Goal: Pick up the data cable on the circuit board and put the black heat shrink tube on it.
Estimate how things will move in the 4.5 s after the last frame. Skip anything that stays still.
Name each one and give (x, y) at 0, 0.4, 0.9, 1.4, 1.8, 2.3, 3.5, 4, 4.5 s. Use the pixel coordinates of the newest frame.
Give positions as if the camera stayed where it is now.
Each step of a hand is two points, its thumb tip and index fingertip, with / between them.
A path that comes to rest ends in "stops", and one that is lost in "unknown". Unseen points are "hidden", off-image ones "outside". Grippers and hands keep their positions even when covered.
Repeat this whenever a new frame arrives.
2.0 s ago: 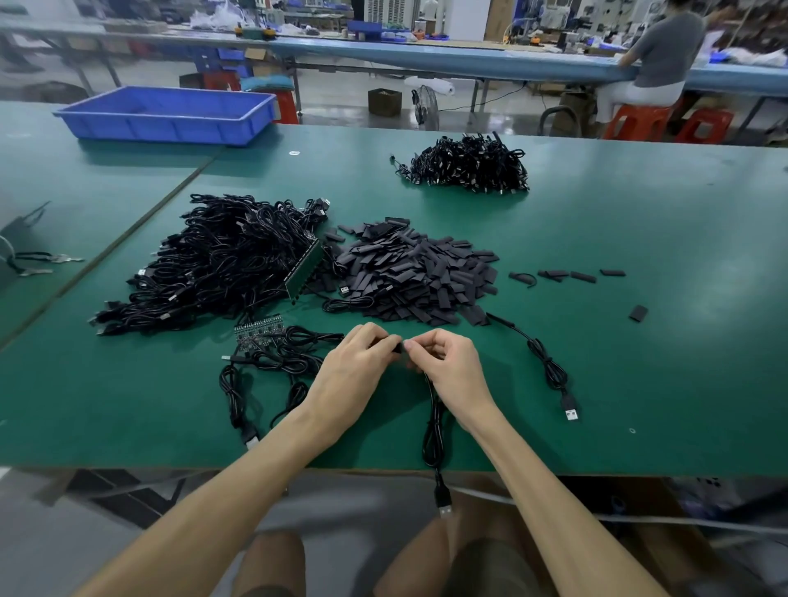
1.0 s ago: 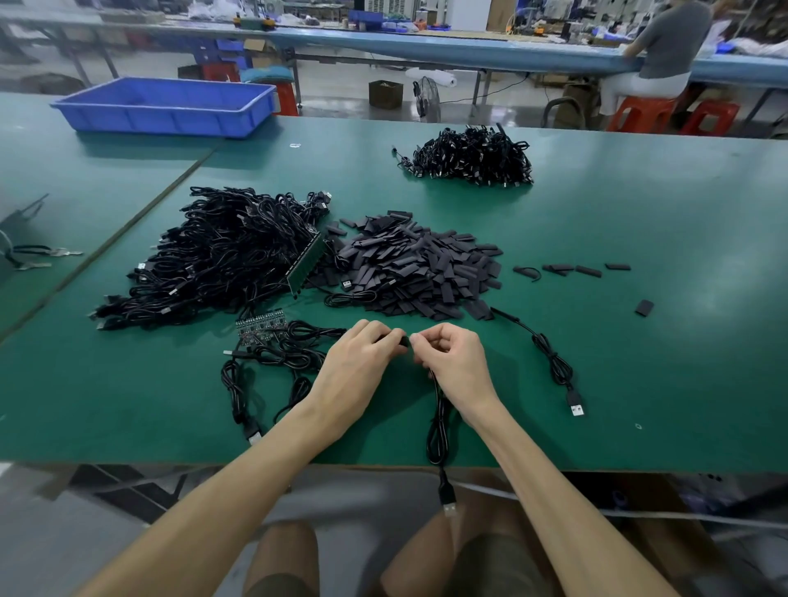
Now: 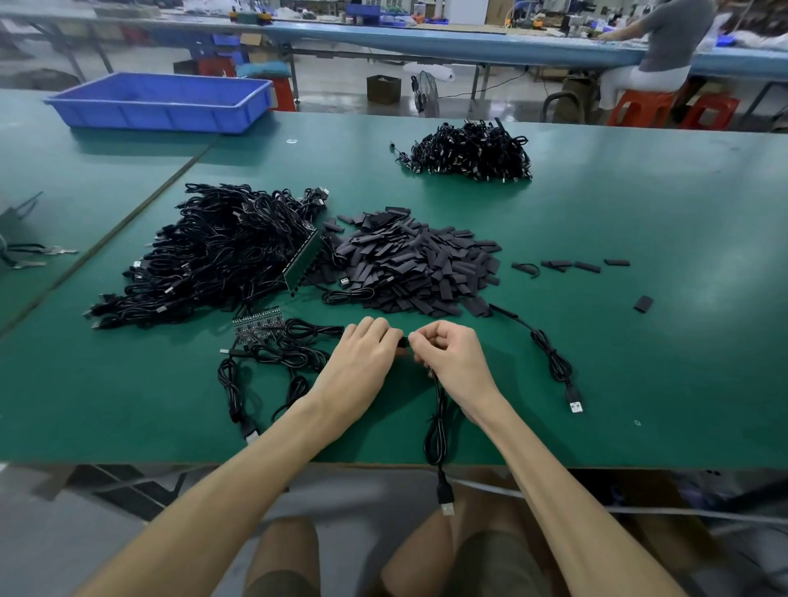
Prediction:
black coiled USB data cable: (437, 437) (436, 438) (435, 430) (432, 430) (429, 429) (432, 426) (434, 423) stops
left hand: (383, 359)/(394, 341) (378, 354)/(394, 340) (391, 345)/(395, 331) (392, 343)/(390, 332) (369, 350)/(386, 331) (375, 347)/(390, 336) (387, 348)/(399, 330) (382, 346)/(398, 336) (387, 328)/(388, 318)
right hand: (412, 338)/(412, 346) (409, 338)/(409, 347) (408, 334)/(408, 341) (411, 334)/(409, 339) (401, 340)/(402, 337) (405, 351)/(404, 340) (410, 339)/(412, 337) (409, 342)/(416, 340) (418, 335)/(420, 331)

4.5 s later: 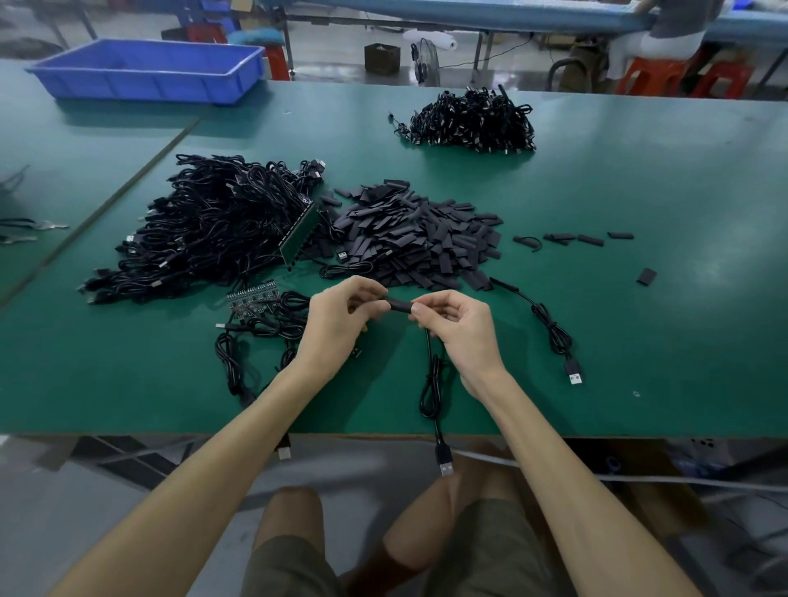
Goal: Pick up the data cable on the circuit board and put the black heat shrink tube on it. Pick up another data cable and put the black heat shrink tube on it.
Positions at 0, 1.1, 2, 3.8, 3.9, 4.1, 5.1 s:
black coiled USB data cable: (432, 393) (428, 397) (428, 395) (583, 343) stops
black heat shrink tube: (399, 305) (393, 305) (394, 301) (550, 279) stops
circuit board with attached black cables: (252, 300) (252, 300) (252, 300) (252, 300) (252, 300) (252, 300) (363, 307)
left hand: (382, 304)/(384, 294) (380, 305)/(380, 296) (379, 294)/(373, 278) (575, 329)/(559, 302) (557, 304)/(562, 275) (451, 266)/(470, 250) (380, 304)/(382, 299)
right hand: (413, 310)/(416, 306) (405, 316)/(411, 313) (403, 309)/(408, 309) (454, 301)/(448, 302) (453, 297)/(444, 298) (445, 295)/(434, 299) (411, 312)/(405, 303)

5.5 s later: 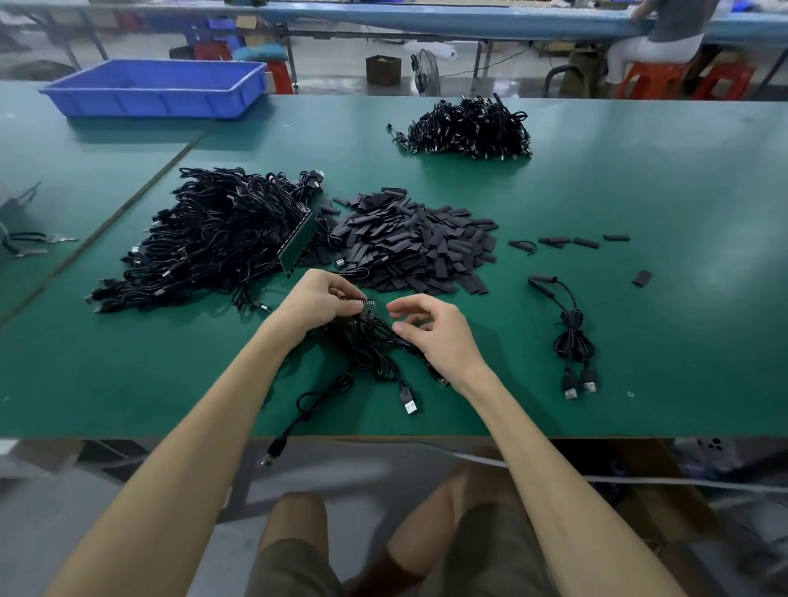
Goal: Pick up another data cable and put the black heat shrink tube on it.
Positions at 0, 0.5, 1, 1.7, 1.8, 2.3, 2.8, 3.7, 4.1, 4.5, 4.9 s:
circuit board with attached black cables: (362, 306) (387, 307) (389, 302) (390, 297) (376, 294) (363, 307) (358, 293) (296, 314) stops
black coiled USB data cable: hidden hidden hidden hidden (418, 336) (415, 327) (404, 317) (431, 342) (423, 344) (435, 325) (430, 325)
left hand: (364, 306)/(363, 302) (393, 308)/(397, 302) (401, 304)/(401, 297) (395, 301)/(399, 295) (380, 299)/(386, 294) (368, 294)/(381, 292) (353, 293)/(362, 288) (418, 286)/(421, 282) (409, 275)/(408, 279) (403, 287)/(425, 271) (412, 291)/(406, 288)
right hand: (398, 328)/(391, 311) (400, 315)/(402, 311) (401, 309)/(410, 312) (407, 305)/(413, 308) (417, 302)/(425, 307) (414, 301)/(414, 299) (398, 317)/(402, 313) (423, 294)/(420, 290) (409, 303)/(412, 298) (441, 289)/(427, 294) (436, 291)/(423, 300)

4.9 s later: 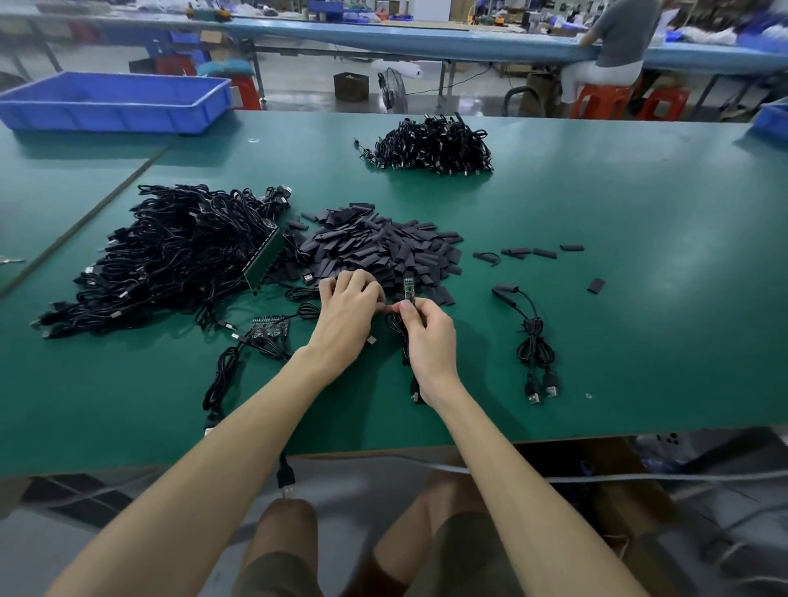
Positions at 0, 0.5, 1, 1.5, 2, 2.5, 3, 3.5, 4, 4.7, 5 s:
black coiled USB data cable: (401, 335) (399, 332) (398, 332) (401, 332) (402, 333) (394, 330) (390, 330) (387, 331) (383, 333) (378, 331) (375, 331)
black heat shrink tube: hidden hidden (376, 313) (377, 307) (381, 310) (368, 291) (363, 298) (359, 301) (355, 306) (353, 312) (351, 311)
left hand: (383, 302)/(377, 299) (367, 301)/(372, 290) (373, 309)/(374, 304) (372, 305)/(367, 298) (383, 308)/(381, 303) (363, 295)/(360, 293) (342, 299)/(358, 291) (327, 297)/(353, 290) (327, 303)/(347, 307) (336, 308)/(348, 308) (340, 307)/(346, 310)
right hand: (405, 301)/(393, 310) (401, 302)/(388, 312) (401, 303)/(387, 311) (407, 299)/(394, 307) (405, 300)/(392, 307) (394, 310)/(387, 298) (391, 314)/(377, 294) (389, 317)/(372, 298) (383, 318)/(369, 300) (388, 320)/(367, 301) (384, 322)/(364, 305)

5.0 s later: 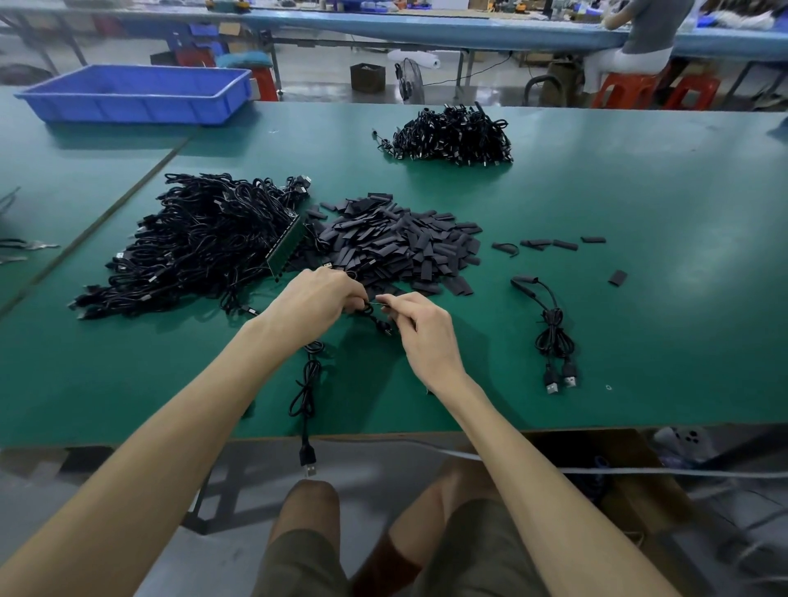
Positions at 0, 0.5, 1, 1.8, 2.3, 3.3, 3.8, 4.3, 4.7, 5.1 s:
black coiled USB data cable: (393, 320) (392, 320) (403, 329) (407, 336) (408, 350) (396, 332) (392, 331) (391, 330) (396, 333) (398, 335)
black heat shrink tube: (369, 300) (372, 302) (375, 303) (383, 312) stops
left hand: (359, 296)/(364, 299) (366, 302)/(366, 303) (365, 298)/(372, 297) (375, 316)/(370, 319) (347, 300)/(356, 312) (377, 307)/(383, 286) (357, 316)/(374, 301) (360, 310)/(380, 298) (344, 310)/(368, 297) (355, 314)/(372, 308)
right hand: (402, 312)/(382, 295) (402, 312)/(380, 297) (396, 304)/(395, 308) (395, 306)/(395, 312) (381, 325)/(385, 313) (391, 307)/(389, 313) stops

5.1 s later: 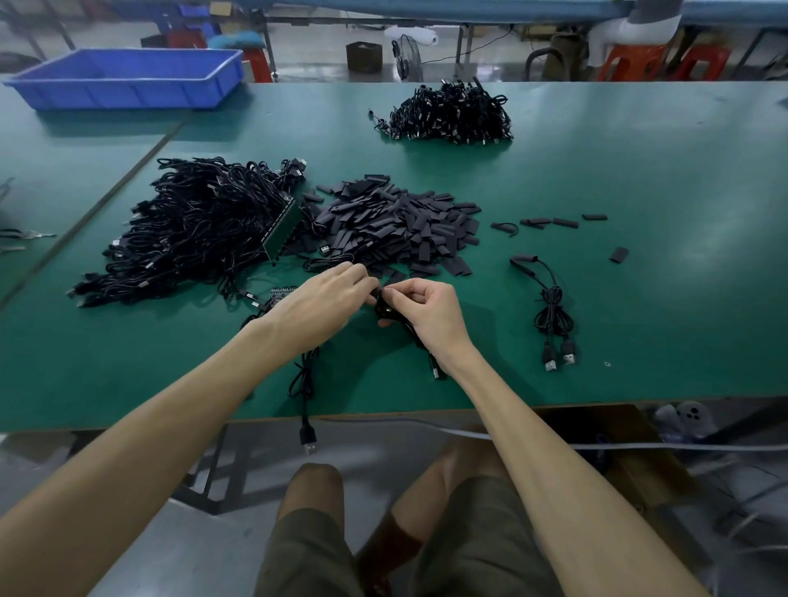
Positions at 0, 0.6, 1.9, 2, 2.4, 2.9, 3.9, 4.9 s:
black coiled USB data cable: (396, 316) (396, 316) (406, 334) (401, 325) (396, 306) (397, 312) (397, 302) (403, 303)
left hand: (353, 296)/(370, 289) (343, 296)/(368, 288) (335, 297)/(355, 290) (334, 296)/(350, 289) (356, 287)/(361, 288) (358, 297)/(368, 288) (365, 304)/(371, 293) (351, 289)/(358, 277)
right hand: (387, 293)/(384, 296) (386, 295)/(383, 298) (364, 303)/(372, 298) (359, 312)/(368, 301) (393, 282)/(386, 300) (379, 287)/(377, 294) (376, 299)/(378, 295) (382, 291)/(382, 288)

